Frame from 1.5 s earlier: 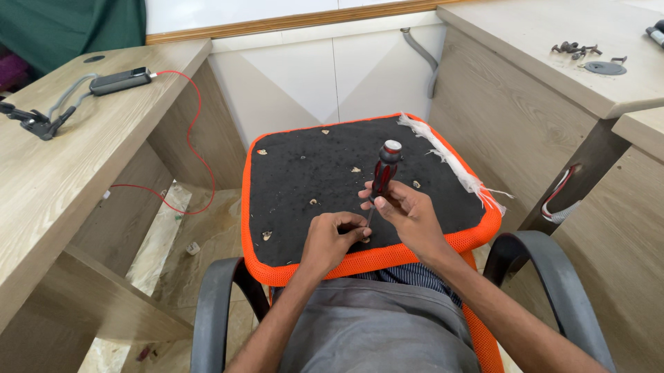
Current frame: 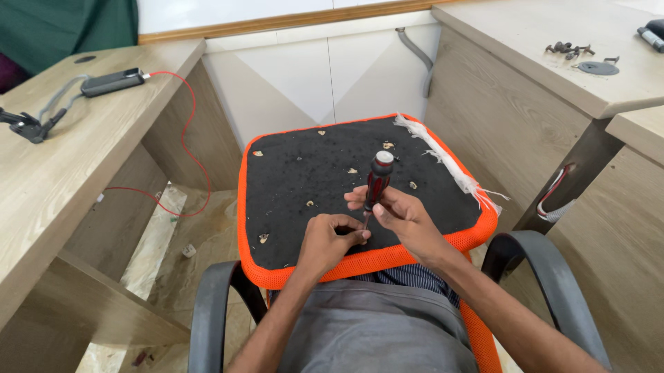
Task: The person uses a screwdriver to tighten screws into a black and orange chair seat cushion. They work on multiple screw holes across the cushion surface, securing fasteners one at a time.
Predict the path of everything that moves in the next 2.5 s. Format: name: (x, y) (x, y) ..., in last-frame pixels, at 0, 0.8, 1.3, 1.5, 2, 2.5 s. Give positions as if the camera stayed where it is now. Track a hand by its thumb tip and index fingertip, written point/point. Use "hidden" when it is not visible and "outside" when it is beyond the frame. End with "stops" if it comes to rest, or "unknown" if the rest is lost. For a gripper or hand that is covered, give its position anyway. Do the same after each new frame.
red and black screwdriver: (378, 185) (381, 181) (391, 178) (412, 167) (422, 180) (389, 221)
left hand: (366, 232)/(363, 227) (367, 231)/(365, 226) (367, 229)/(365, 225) (366, 230)/(357, 212) (342, 201)/(350, 229) (343, 201)/(339, 236)
right hand: (375, 207)/(361, 193) (371, 204)/(363, 193) (377, 198)/(374, 186) (392, 183)/(390, 170) (400, 181)/(403, 171) (374, 225)/(373, 208)

